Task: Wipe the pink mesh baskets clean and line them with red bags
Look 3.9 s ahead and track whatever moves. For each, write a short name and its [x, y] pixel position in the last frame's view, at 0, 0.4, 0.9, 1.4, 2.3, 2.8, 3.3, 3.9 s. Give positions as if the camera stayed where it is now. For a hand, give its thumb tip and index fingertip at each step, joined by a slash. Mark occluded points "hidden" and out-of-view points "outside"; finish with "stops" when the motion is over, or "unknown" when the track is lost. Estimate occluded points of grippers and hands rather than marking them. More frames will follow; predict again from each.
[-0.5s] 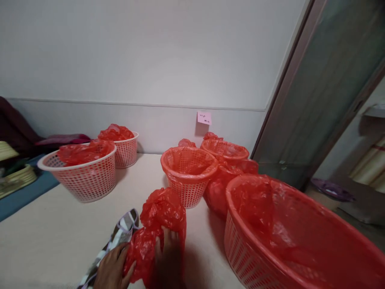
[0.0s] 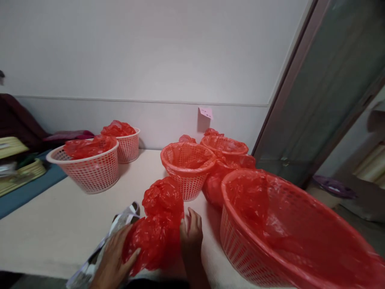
loose red plastic bags: [156, 225] [150, 223] [151, 224] [147, 222] [145, 209] [148, 214] [143, 221] [143, 221]
white and grey plastic packet: [108, 239] [105, 245] [105, 245] [108, 240] [116, 220] [121, 210] stops
pink mesh basket: [188, 175] [188, 175] [188, 175] [188, 175] [188, 175] [188, 175] [182, 180] [182, 196]
red liner bag: [188, 157] [188, 157] [188, 157] [188, 157] [188, 157] [188, 157] [181, 161] [182, 176]
left hand: [136, 246]/[133, 225] [164, 223]/[158, 208] [163, 225]/[156, 211] [119, 250]/[119, 233] unknown
right hand: [185, 222]/[184, 213] [164, 236]/[164, 225] [168, 234]/[166, 224] [163, 234]/[161, 226] [156, 218]/[158, 205] [168, 217]/[166, 205] [174, 216]/[171, 206] [190, 234]/[186, 232]

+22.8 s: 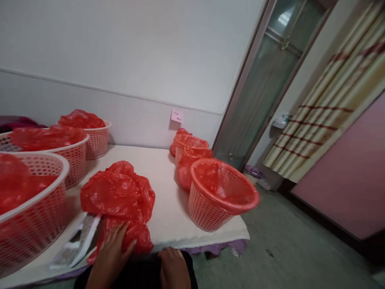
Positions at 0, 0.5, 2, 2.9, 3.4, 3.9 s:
pink mesh basket: [218, 197] [220, 197] [194, 214] [204, 233] [200, 221] [229, 219]
red liner bag: [223, 183] [223, 183] [195, 192] [204, 216] [200, 210] [194, 217]
left hand: [131, 242]/[127, 226] [135, 244]/[127, 226] [157, 234]/[164, 230] [178, 234]/[184, 231] [179, 219]/[176, 214] [176, 203]/[168, 199]
right hand: [166, 265]/[158, 262] [224, 206]/[224, 194] [220, 201]/[214, 202] [227, 185]/[224, 187] [227, 179]/[227, 182] [225, 210]/[223, 214]

